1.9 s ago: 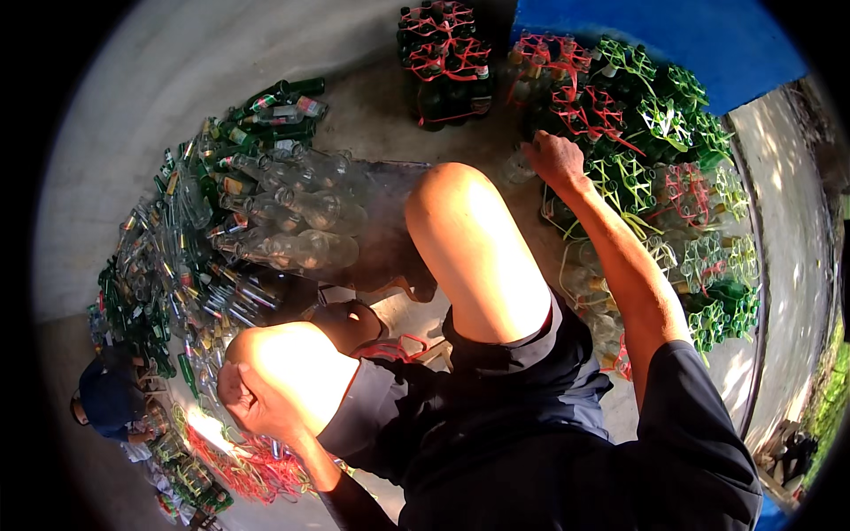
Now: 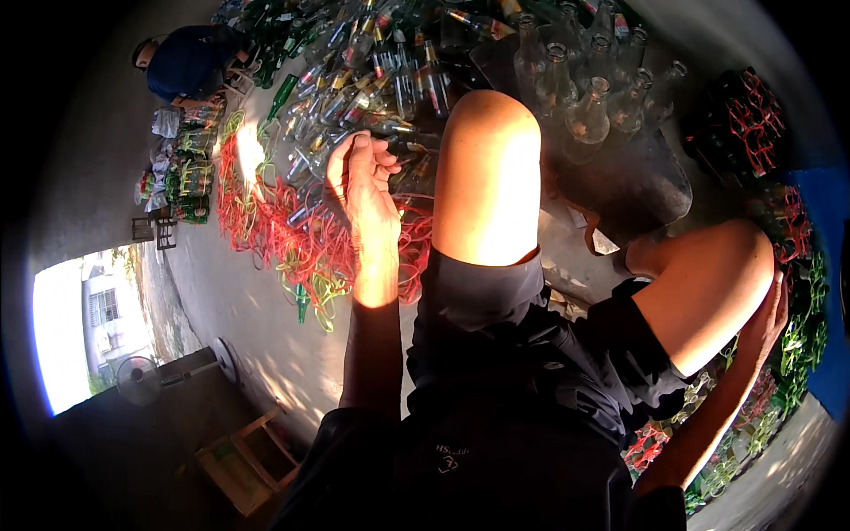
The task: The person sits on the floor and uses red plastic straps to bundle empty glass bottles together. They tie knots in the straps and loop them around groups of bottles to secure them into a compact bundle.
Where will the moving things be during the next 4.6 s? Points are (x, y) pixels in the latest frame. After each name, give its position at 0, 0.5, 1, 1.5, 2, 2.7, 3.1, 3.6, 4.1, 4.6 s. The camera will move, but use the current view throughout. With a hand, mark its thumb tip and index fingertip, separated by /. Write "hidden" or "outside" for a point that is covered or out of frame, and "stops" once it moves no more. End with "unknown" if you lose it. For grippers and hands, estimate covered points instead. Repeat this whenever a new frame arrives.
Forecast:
red plastic strap: hidden hidden hidden (429, 230) (433, 238) (358, 211) (459, 245) (548, 247) (640, 245) (674, 280)
left hand: (359, 141)/(360, 133) (405, 254)/(405, 252) (421, 248)/(423, 237) (427, 248)/(432, 235) (430, 247)/(428, 238) (320, 236)/(319, 222) (426, 309)/(428, 287) (524, 350)/(520, 337) (450, 324)/(445, 321) (423, 296)/(417, 283)
right hand: (776, 279)/(775, 262) (757, 232)/(762, 216) (760, 230)/(763, 220) (759, 226)/(762, 222) (757, 229)/(763, 221) (744, 234)/(751, 210) (543, 299)/(485, 266) (716, 322)/(667, 315) unknown

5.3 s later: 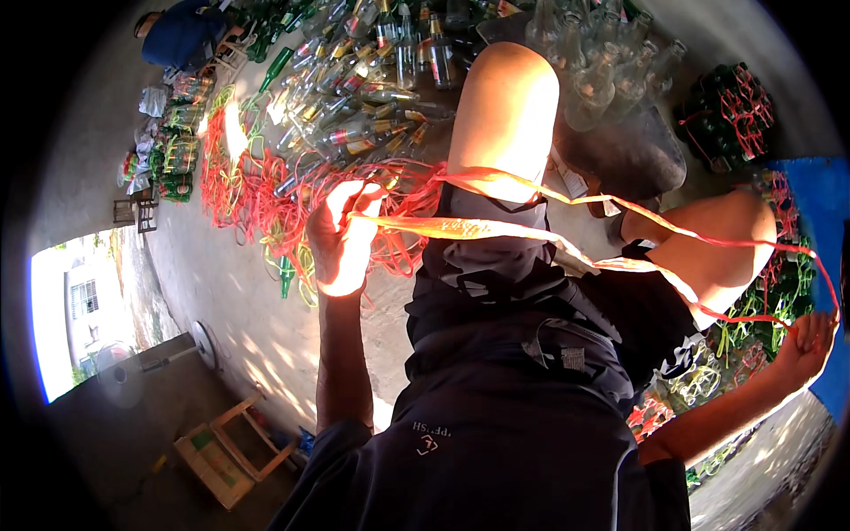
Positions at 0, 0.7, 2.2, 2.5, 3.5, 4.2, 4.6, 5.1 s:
red plastic strap: (677, 232) (557, 189) (617, 229) (631, 211) (647, 196) (639, 212) (633, 201) (637, 196)
left hand: (365, 203)/(367, 184) (516, 200)/(523, 172) (625, 219)/(645, 234) (632, 190)/(656, 205) (650, 184)/(650, 158) (629, 153)/(623, 133) (619, 138)/(616, 117) (616, 177)/(620, 152)
right hand: (828, 325)/(830, 316) (534, 283)/(546, 248) (643, 212)/(642, 218) (638, 239)/(654, 210) (642, 239)/(636, 239) (697, 233)/(688, 224) (663, 243)/(657, 236) (668, 248)/(657, 235)

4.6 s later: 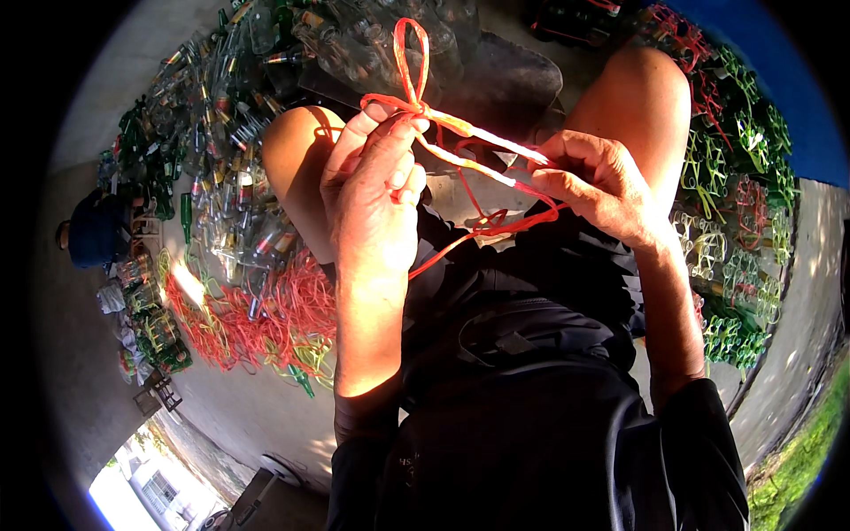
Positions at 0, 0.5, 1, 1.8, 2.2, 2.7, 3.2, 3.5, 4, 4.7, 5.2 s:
red plastic strap: (471, 165) (465, 162) (482, 175) (496, 174) (500, 166) (488, 178) (497, 167) (495, 175) (484, 161) (490, 153) (490, 162)
left hand: (401, 127)/(394, 105) (433, 161)/(425, 131) (453, 171)/(450, 145) (448, 166)/(467, 150) (463, 170)/(474, 154) (460, 166)/(467, 158) (471, 165)/(471, 151) (474, 169)/(476, 160) (488, 174)/(492, 167) (489, 197)/(491, 166) (490, 186)/(466, 138)
right hand: (540, 177)/(534, 172) (529, 189)/(515, 182) (522, 170)/(515, 179) (527, 168)/(520, 174) (540, 155)/(526, 157) (535, 155)/(523, 157) (538, 159)/(527, 159) (567, 190)/(575, 191) (495, 209)/(493, 172) (494, 169)/(490, 164) (499, 181)/(493, 165)

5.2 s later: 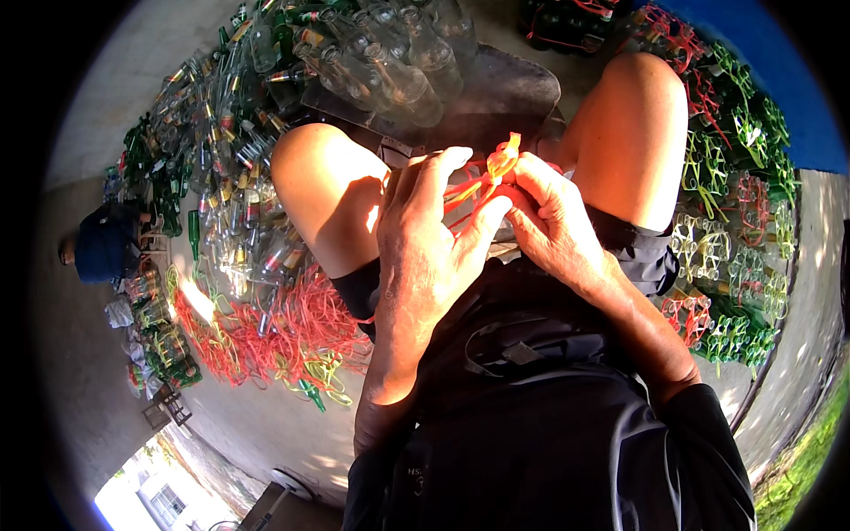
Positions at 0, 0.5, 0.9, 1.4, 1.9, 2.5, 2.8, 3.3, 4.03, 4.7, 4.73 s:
red plastic strap: (491, 175) (478, 172) (456, 178) (465, 186) (470, 180) (476, 184) (472, 187) (480, 188) (492, 189) stops
left hand: (493, 198)/(468, 152) (480, 191)/(478, 182) (450, 174)/(449, 178) (412, 169)/(442, 175) (431, 188)/(448, 162) (459, 196)/(469, 171) (460, 201)/(468, 177) (482, 208)/(482, 185) (471, 198)/(472, 178) (456, 188)/(471, 171) (455, 189)/(469, 171)
right hand: (502, 193)/(495, 177) (511, 205)/(501, 193) (517, 227)/(517, 222) (557, 216)/(552, 210) (539, 208)/(536, 201) (497, 214)/(486, 199) (501, 208)/(497, 175) (497, 210)/(497, 204) (554, 191)/(544, 199) (560, 184)/(549, 200) (562, 183)/(550, 198)

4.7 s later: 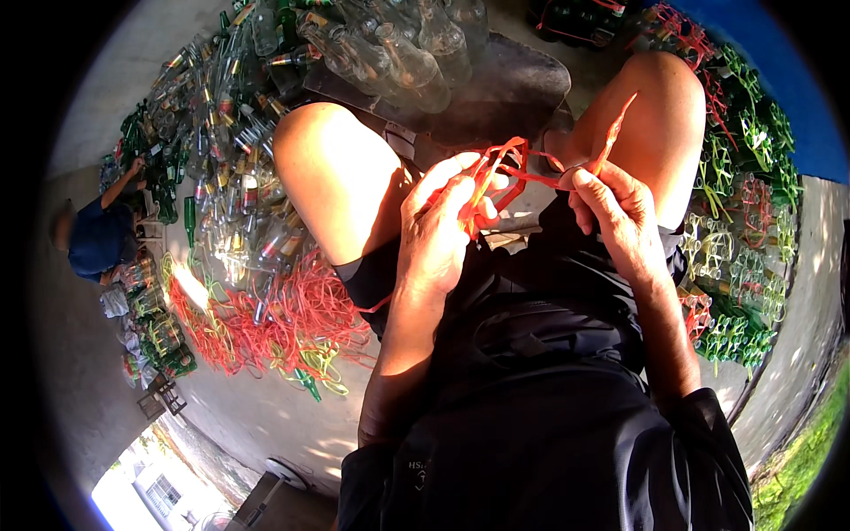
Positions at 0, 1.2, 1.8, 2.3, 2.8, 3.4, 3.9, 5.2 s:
red plastic strap: (507, 175) (497, 174) (485, 184) (489, 193) (499, 158) (492, 187) (521, 181) (496, 186)
left hand: (467, 176)/(481, 159) (469, 167)/(469, 143) (351, 144)/(349, 118) (381, 130)/(390, 107) (506, 162)/(520, 161) (468, 165)/(482, 169) (418, 170)/(433, 174) (466, 144)/(485, 132)
right hand: (577, 175)/(564, 190) (484, 218)/(479, 205) (573, 163)/(553, 169) (571, 161)/(547, 165) (517, 208)/(509, 191) (534, 185)/(522, 166) (657, 120)/(636, 115) (529, 153)/(514, 149)

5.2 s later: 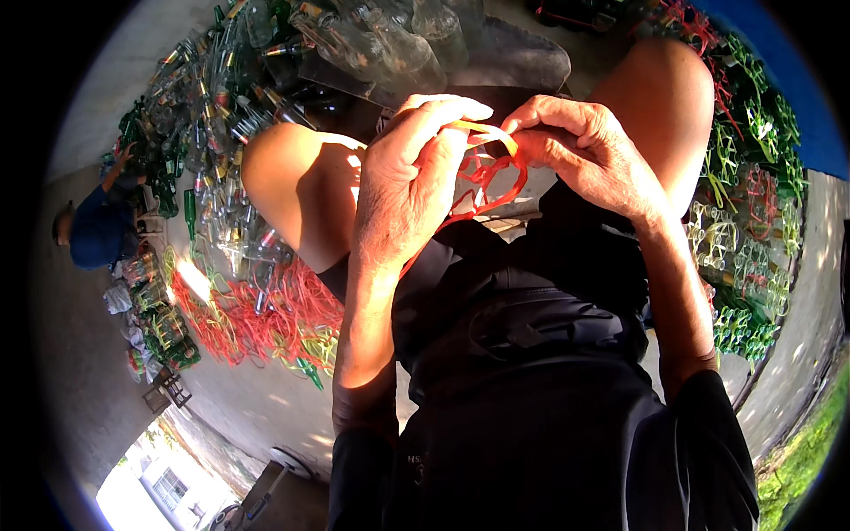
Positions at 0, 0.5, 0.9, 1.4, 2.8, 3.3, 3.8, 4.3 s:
red plastic strap: (489, 170) (486, 183) (476, 169) (468, 167) (552, 177) (508, 182) (491, 181) (514, 181)
left hand: (457, 127)/(476, 114) (463, 142)/(471, 140) (457, 136)/(457, 126) (450, 126)/(454, 126) (452, 196)/(459, 193) (450, 215)/(455, 215) (461, 200)/(469, 185) (472, 253)/(467, 237)
right hand: (524, 136)/(508, 132) (512, 140)/(495, 131) (512, 168)/(504, 140) (507, 169)/(502, 164) (719, 145)/(686, 155) (552, 195)/(548, 189) (496, 220)/(490, 204) (560, 126)/(557, 134)

